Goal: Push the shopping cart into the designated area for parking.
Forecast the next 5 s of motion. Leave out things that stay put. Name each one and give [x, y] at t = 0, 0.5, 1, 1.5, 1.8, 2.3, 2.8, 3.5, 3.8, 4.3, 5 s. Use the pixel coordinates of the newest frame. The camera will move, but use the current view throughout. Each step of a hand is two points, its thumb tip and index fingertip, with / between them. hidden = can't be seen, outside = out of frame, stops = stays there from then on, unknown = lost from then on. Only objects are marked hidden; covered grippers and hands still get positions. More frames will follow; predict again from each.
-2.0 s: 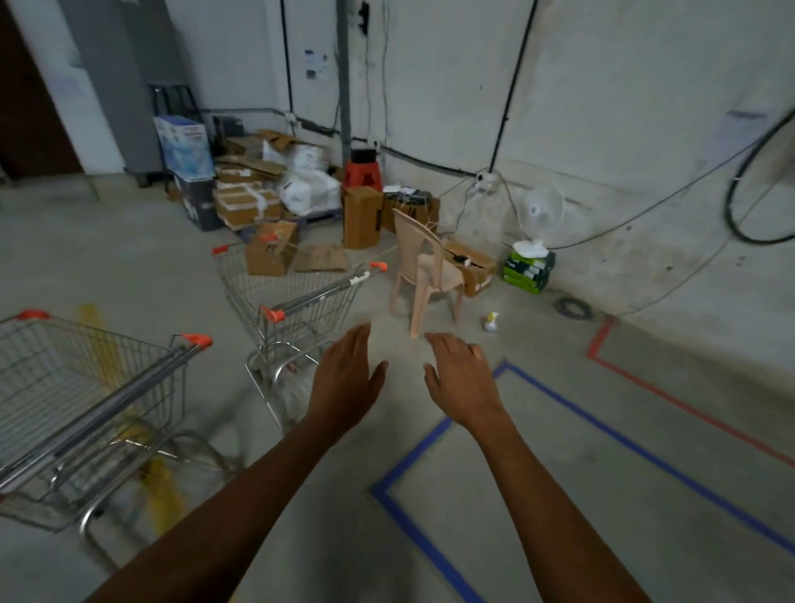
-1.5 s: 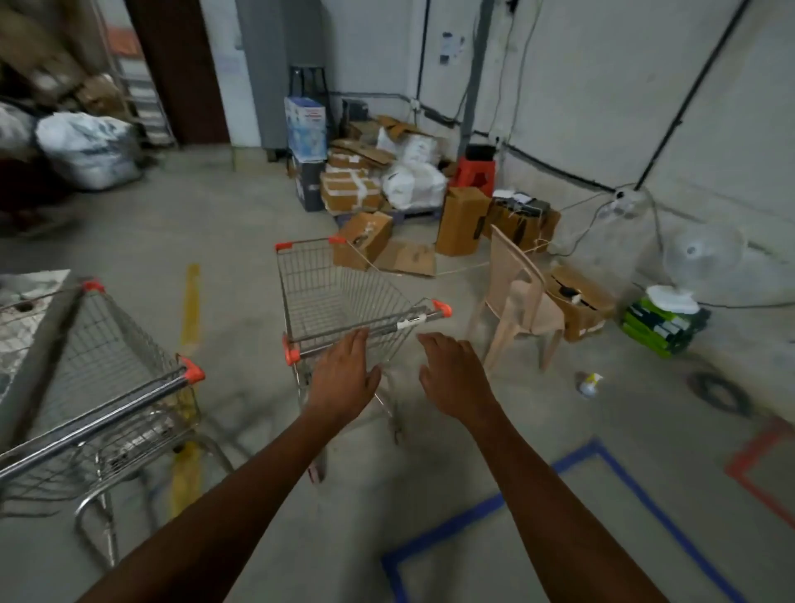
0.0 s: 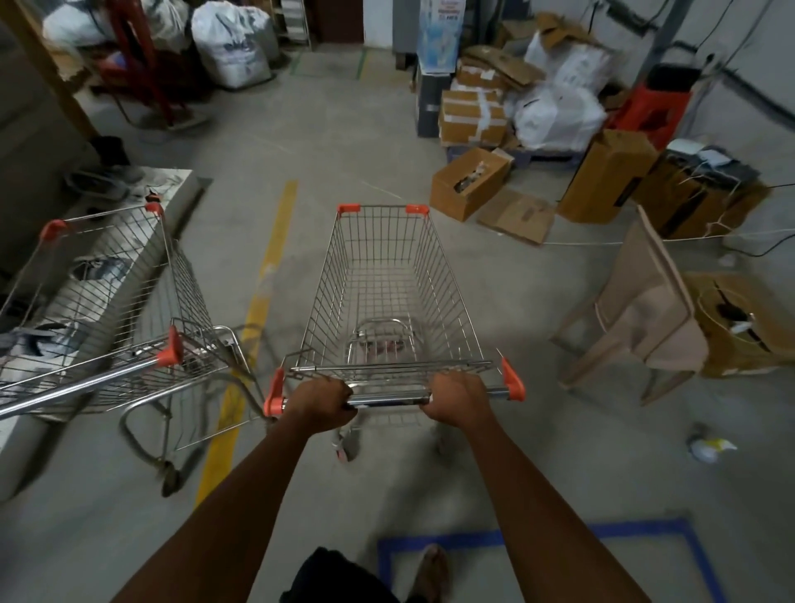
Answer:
metal shopping cart with orange corners and handle sticker: [388, 311] [396, 351] [397, 424] outside outside outside outside outside outside outside outside
left hand: [352, 407]/[342, 403] [295, 472]/[288, 459] [224, 571]/[221, 553] outside outside outside outside outside outside outside [259, 602]/[292, 537]
right hand: [421, 400]/[436, 389] [369, 495]/[390, 494] outside outside outside outside outside outside outside outside outside

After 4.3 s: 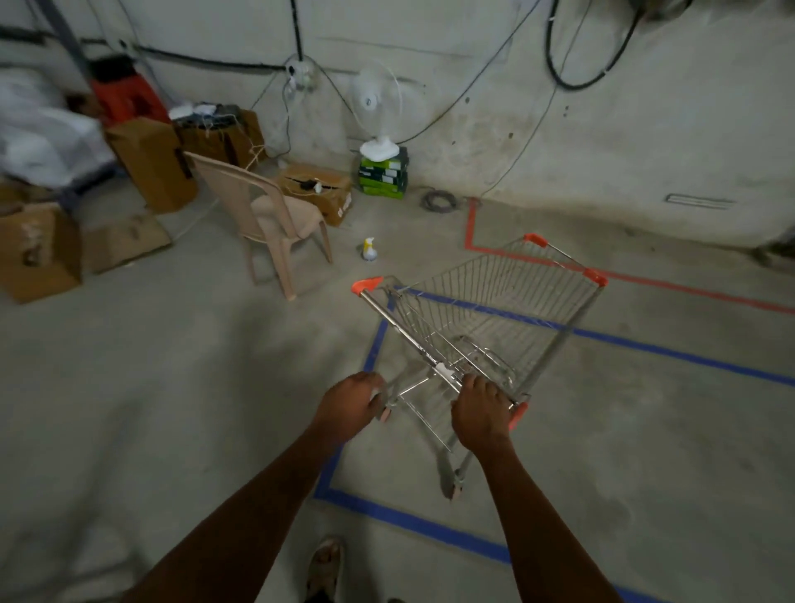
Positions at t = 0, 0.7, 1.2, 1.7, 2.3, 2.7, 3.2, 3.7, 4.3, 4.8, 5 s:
left hand: [381, 396]/[382, 386] [211, 467]/[185, 423] outside outside outside outside outside outside unknown
right hand: [456, 398]/[469, 381] [275, 450]/[267, 424] outside outside outside outside outside outside unknown

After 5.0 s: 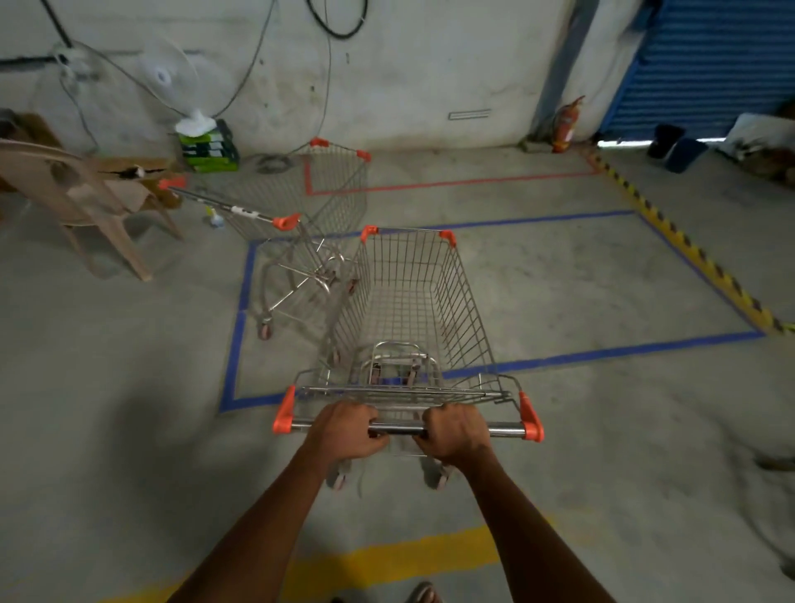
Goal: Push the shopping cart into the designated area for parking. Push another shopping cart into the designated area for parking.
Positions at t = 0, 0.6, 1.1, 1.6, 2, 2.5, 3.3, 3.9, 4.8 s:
metal shopping cart with orange corners: [404, 329] [435, 239] [468, 196] [487, 169] [484, 149] [480, 140] [486, 128] [442, 234] [442, 234]
left hand: [388, 435]/[371, 431] [445, 304]/[437, 302] [482, 252]/[465, 257] [508, 213]/[496, 210] [502, 191]/[490, 191] [484, 181]/[479, 175] [497, 172]/[493, 163] [589, 227]/[595, 220] outside
right hand: [412, 429]/[436, 430] [474, 312]/[480, 307] [500, 248]/[505, 253] [525, 224]/[520, 207] [516, 206]/[506, 184] [499, 187]/[490, 183] [511, 178]/[503, 168] [599, 236]/[601, 232] outside

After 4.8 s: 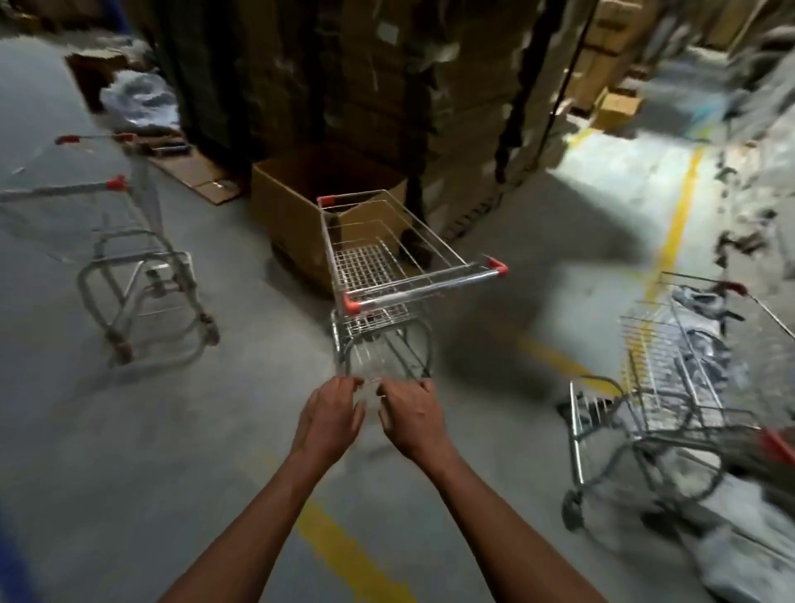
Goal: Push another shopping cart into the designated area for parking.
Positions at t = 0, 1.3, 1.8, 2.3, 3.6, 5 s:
metal shopping cart missing one orange corner: [702, 385] outside outside outside outside [757, 539]
left hand: [363, 405]/[359, 387] outside outside outside outside outside
right hand: [388, 404]/[385, 401] outside outside outside outside [608, 499]/[608, 489]

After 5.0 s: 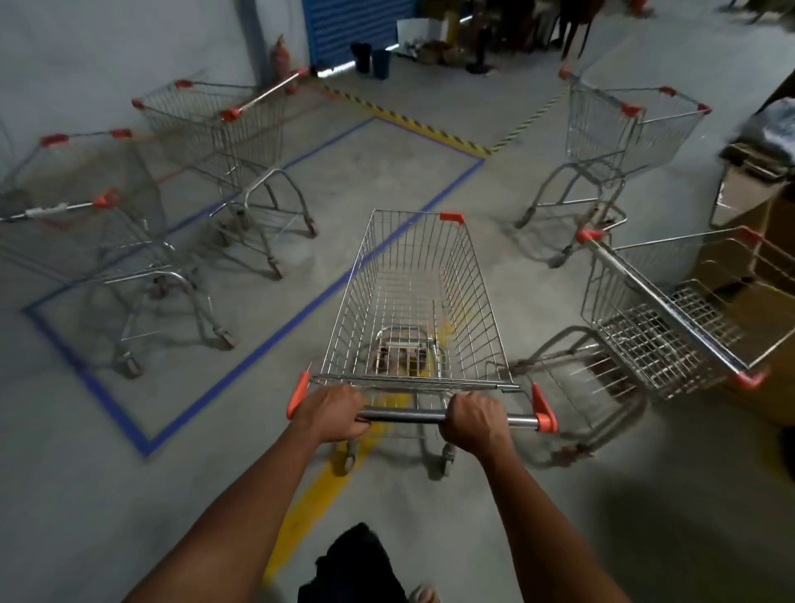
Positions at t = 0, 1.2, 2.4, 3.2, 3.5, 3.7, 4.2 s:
metal shopping cart missing one orange corner: [412, 323] [410, 174] [364, 108] [347, 88] [347, 89] [348, 89] [405, 138]
left hand: [365, 422]/[356, 417] [419, 181]/[411, 185] [397, 97]/[389, 99] [381, 84]/[378, 79] [380, 83]/[376, 80] [387, 80]/[380, 72] [441, 65]/[440, 60]
right hand: [450, 412]/[459, 417] [460, 174]/[462, 175] [417, 93]/[419, 92] [408, 73]/[405, 73] [408, 72]/[404, 72] [410, 69]/[404, 69] [451, 68]/[448, 70]

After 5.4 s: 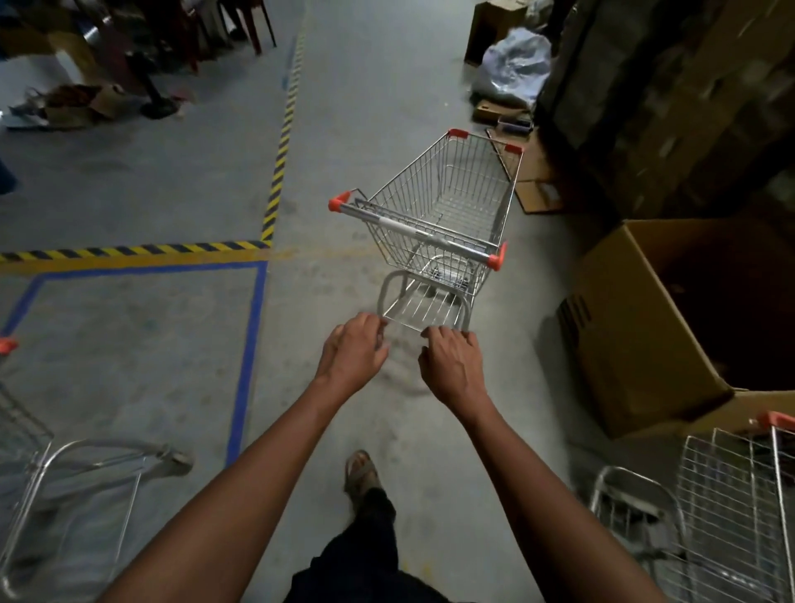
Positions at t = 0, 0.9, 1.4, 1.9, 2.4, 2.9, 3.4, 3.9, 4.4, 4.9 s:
metal shopping cart with white handle label: [447, 218] [449, 200] [449, 205] [435, 207] [404, 224] [386, 226] [343, 240] [247, 241] [139, 241] [23, 256]
left hand: [386, 345]/[382, 326] [404, 238]/[411, 228] [415, 239]/[409, 239] [434, 262]/[434, 257] [437, 290]/[424, 287] [456, 279]/[440, 281] [436, 266]/[425, 276] [345, 256]/[335, 267] [235, 251]/[224, 263] [128, 265]/[119, 278]
right hand: [432, 354]/[430, 343] [439, 246]/[443, 244] [432, 245]/[443, 248] [463, 260]/[472, 260] [484, 266]/[496, 263] [481, 237]/[488, 230] [442, 219]/[442, 217] [347, 213]/[346, 210] [241, 207]/[239, 205] [137, 222]/[139, 218]

